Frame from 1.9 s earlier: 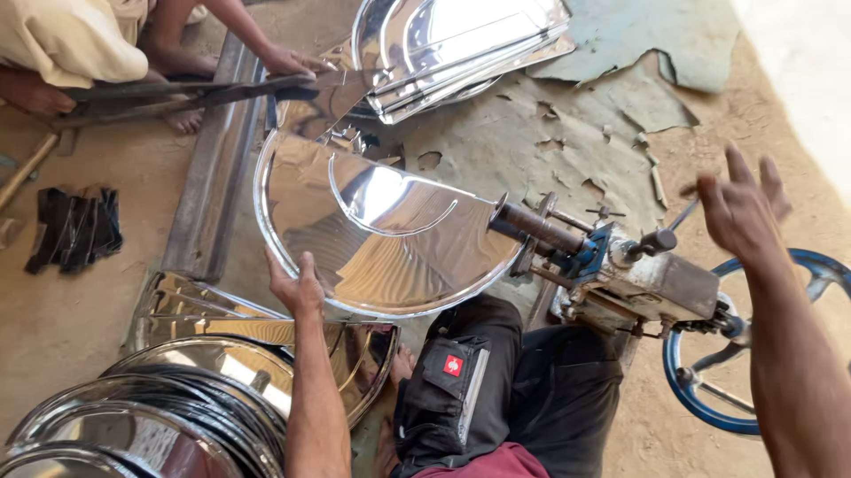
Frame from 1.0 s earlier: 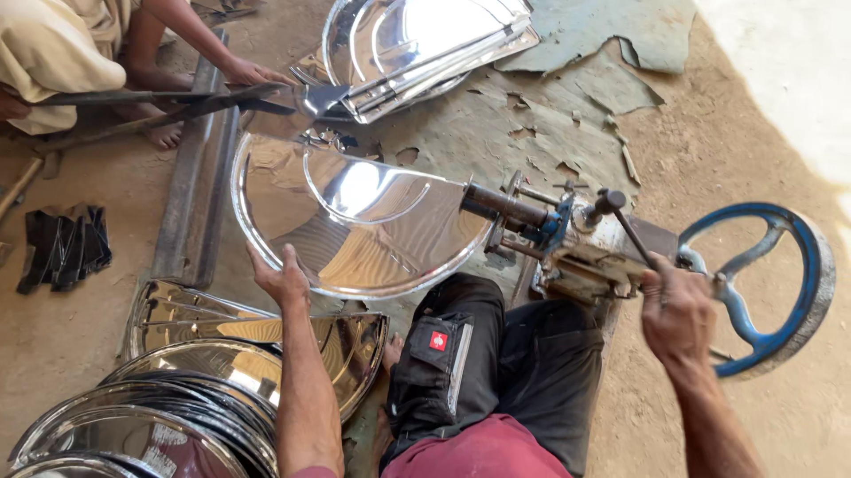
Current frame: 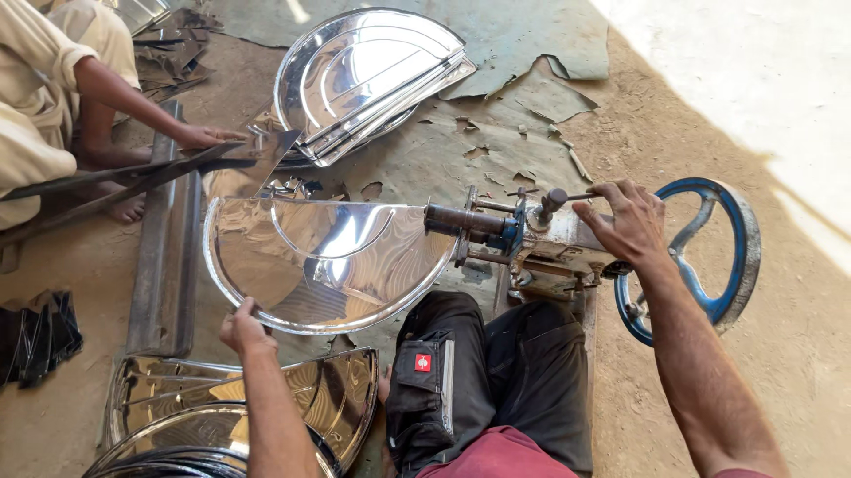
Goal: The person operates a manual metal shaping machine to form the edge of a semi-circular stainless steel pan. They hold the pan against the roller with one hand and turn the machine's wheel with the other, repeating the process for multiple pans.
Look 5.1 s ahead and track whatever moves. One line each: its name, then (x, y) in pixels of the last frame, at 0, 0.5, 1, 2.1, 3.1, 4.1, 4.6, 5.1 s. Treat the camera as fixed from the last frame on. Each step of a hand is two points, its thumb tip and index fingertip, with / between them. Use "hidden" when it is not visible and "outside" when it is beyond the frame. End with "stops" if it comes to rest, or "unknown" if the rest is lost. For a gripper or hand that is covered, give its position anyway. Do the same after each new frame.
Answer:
semi-circular stainless steel pan: (323, 260) (322, 241) (313, 241) (283, 252) (286, 253) (302, 265) (300, 252) (295, 238)
blue spoked hand wheel: (685, 263) (685, 263) (656, 235) (641, 255) (640, 258) (649, 264) (642, 267) (643, 250)
dark metal screw lever with knob: (585, 197) (566, 177) (535, 205) (535, 205) (535, 205) (513, 198) (531, 174) (531, 174)
left hand: (247, 290)/(248, 291) (223, 258)/(244, 271) (212, 256)/(236, 269) (174, 292)/(201, 298) (152, 279)/(186, 286) (174, 316)/(199, 322) (152, 289)/(183, 299) (163, 287)/(196, 291)
right hand: (573, 205)/(589, 189) (576, 180)/(601, 181) (689, 167)/(727, 168) (676, 191)/(681, 208) (671, 184)/(682, 209) (579, 194)/(563, 207) (661, 150)/(661, 172) (677, 209)/(677, 219)

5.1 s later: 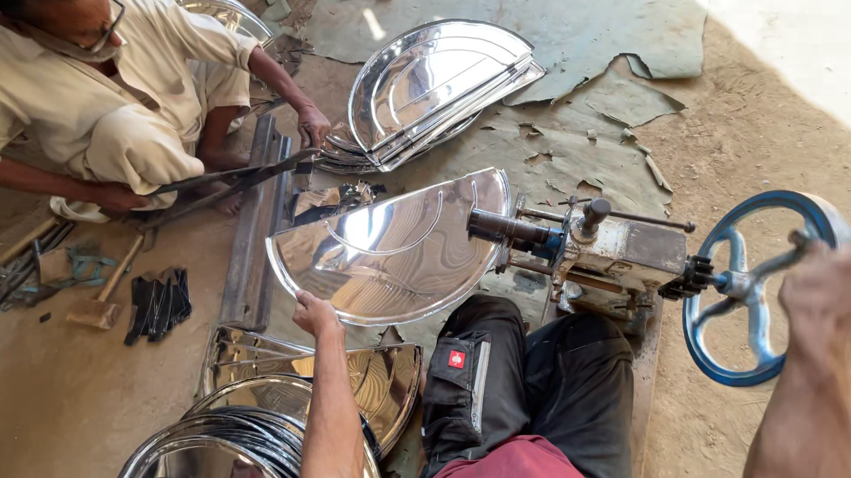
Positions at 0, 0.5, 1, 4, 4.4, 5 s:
semi-circular stainless steel pan: (395, 252) (408, 252) (410, 231) (453, 214) (461, 211) (463, 209)
blue spoked hand wheel: (761, 287) (766, 287) (769, 264) (776, 255) stops
left hand: (293, 288)/(315, 293) (310, 291)/(325, 300) (309, 275)/(328, 278) (379, 237)/(359, 246) (383, 240)/(362, 252) (387, 247)/(374, 260)
right hand: (806, 245)/(806, 255) (811, 215)/(815, 232) (819, 226)/(832, 224) (802, 258)/(826, 254) (808, 253)/(829, 246) (807, 241)/(828, 237)

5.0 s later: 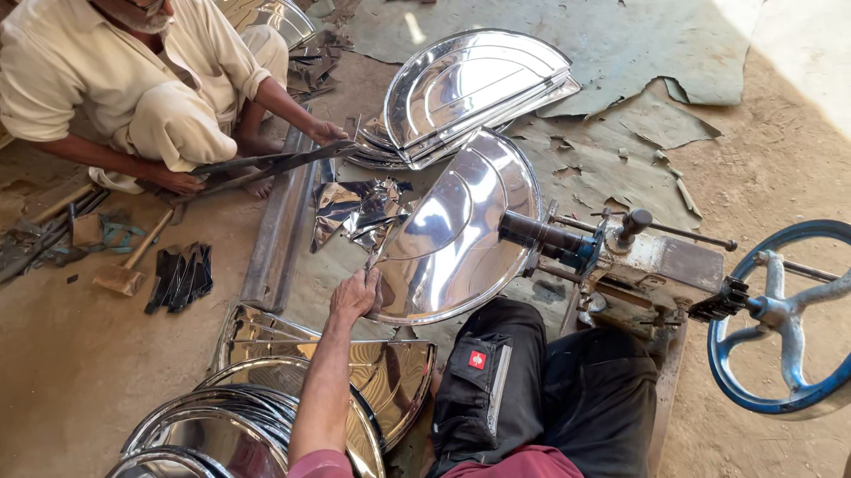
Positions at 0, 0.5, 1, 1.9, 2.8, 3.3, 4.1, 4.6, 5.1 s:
semi-circular stainless steel pan: (463, 234) (467, 229) (464, 231) (460, 225) (461, 223) (464, 216) (463, 223) (460, 210) (462, 210)
left hand: (380, 266)/(367, 276) (377, 261)/(368, 275) (380, 271)/(371, 284) (382, 277)/(375, 290) (395, 281)/(386, 297) (400, 266)/(393, 282) (426, 285)/(415, 281) (442, 280)/(432, 283) (438, 267)/(436, 264)
right hand: (825, 310)/(849, 309) (836, 310)/outside (832, 300)/outside (842, 316)/outside (843, 322)/outside outside (845, 263)/outside (816, 377)/(838, 383) (829, 255)/(845, 260)

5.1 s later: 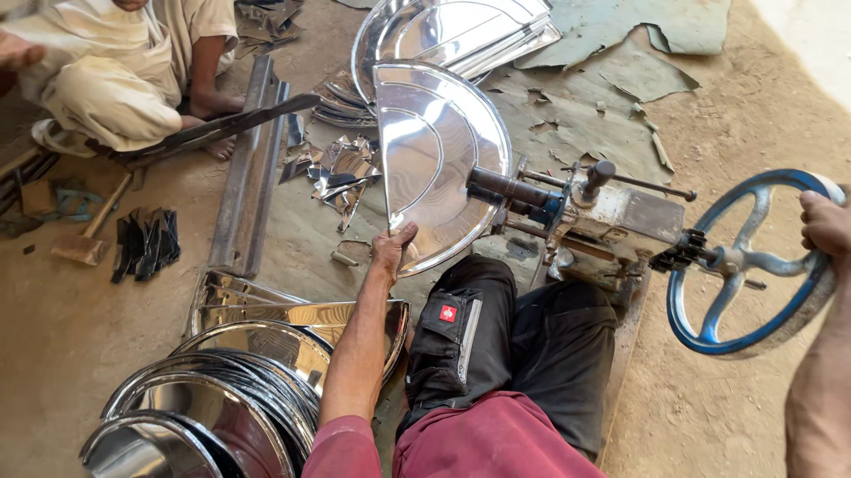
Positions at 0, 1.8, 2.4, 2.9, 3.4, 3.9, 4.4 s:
semi-circular stainless steel pan: (439, 163) (438, 150) (436, 148) (438, 148) (432, 146) (425, 144) (418, 137)
blue spoked hand wheel: (754, 263) (758, 269) (768, 266) (774, 272) stops
left hand: (416, 223)/(414, 220) (408, 173)/(414, 183) (417, 163)/(413, 169) (423, 166)/(417, 175) (424, 163)/(420, 171) (416, 155)/(415, 158) (408, 147)/(407, 167)
right hand: (791, 199)/(805, 204) (806, 199)/(829, 207) (822, 244)/outside unknown

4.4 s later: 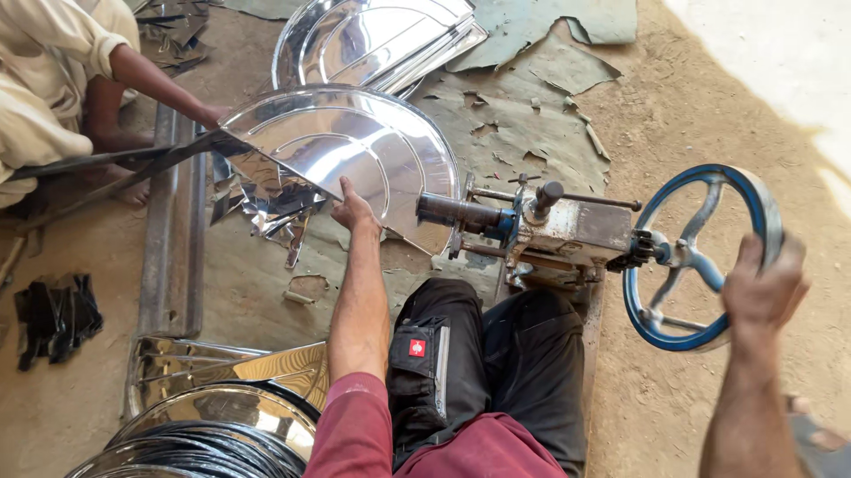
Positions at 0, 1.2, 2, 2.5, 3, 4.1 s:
semi-circular stainless steel pan: (348, 157) (356, 149) (359, 150) (337, 135) (313, 168) (285, 400)
dark metal screw lever with knob: (590, 199) (590, 199) (538, 184) (587, 176) (582, 197) (588, 210)
left hand: (339, 170)/(342, 189) (388, 178)/(376, 167) (395, 185)/(374, 165) (392, 187)/(372, 164) (344, 233)/(331, 209) (280, 435)/(271, 421)
right hand: (752, 240)/(763, 245) (720, 293)/(758, 299) (498, 153)/(516, 145) (566, 169)/(587, 187) (582, 175)/(578, 209) (749, 227)/(714, 198)

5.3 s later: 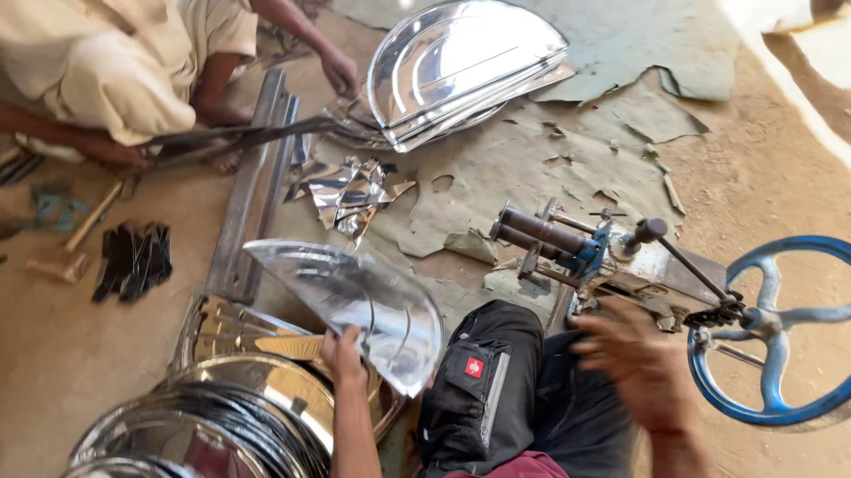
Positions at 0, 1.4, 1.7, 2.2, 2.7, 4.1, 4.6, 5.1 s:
semi-circular stainless steel pan: (359, 308) (425, 251) (427, 243) (454, 260) (453, 258) (437, 247) (444, 259) (442, 260)
dark metal screw lever with knob: (687, 263) (687, 263) (671, 214) (656, 256) (636, 211) (629, 251) (625, 251) (577, 210)
left hand: (357, 321)/(351, 311) (390, 315)/(352, 292) (393, 311)/(359, 287) (410, 327)/(377, 297) (402, 321)/(372, 293) (388, 309)/(376, 289) (391, 322)/(378, 300) (389, 327)/(373, 303)
right hand: (665, 351)/(605, 302) (509, 272)/(506, 272) (694, 185)/(677, 234) (665, 289)/(650, 284) (623, 174)/(622, 161) (609, 301)/(608, 252) (602, 297)/(606, 284) (574, 221)/(582, 216)

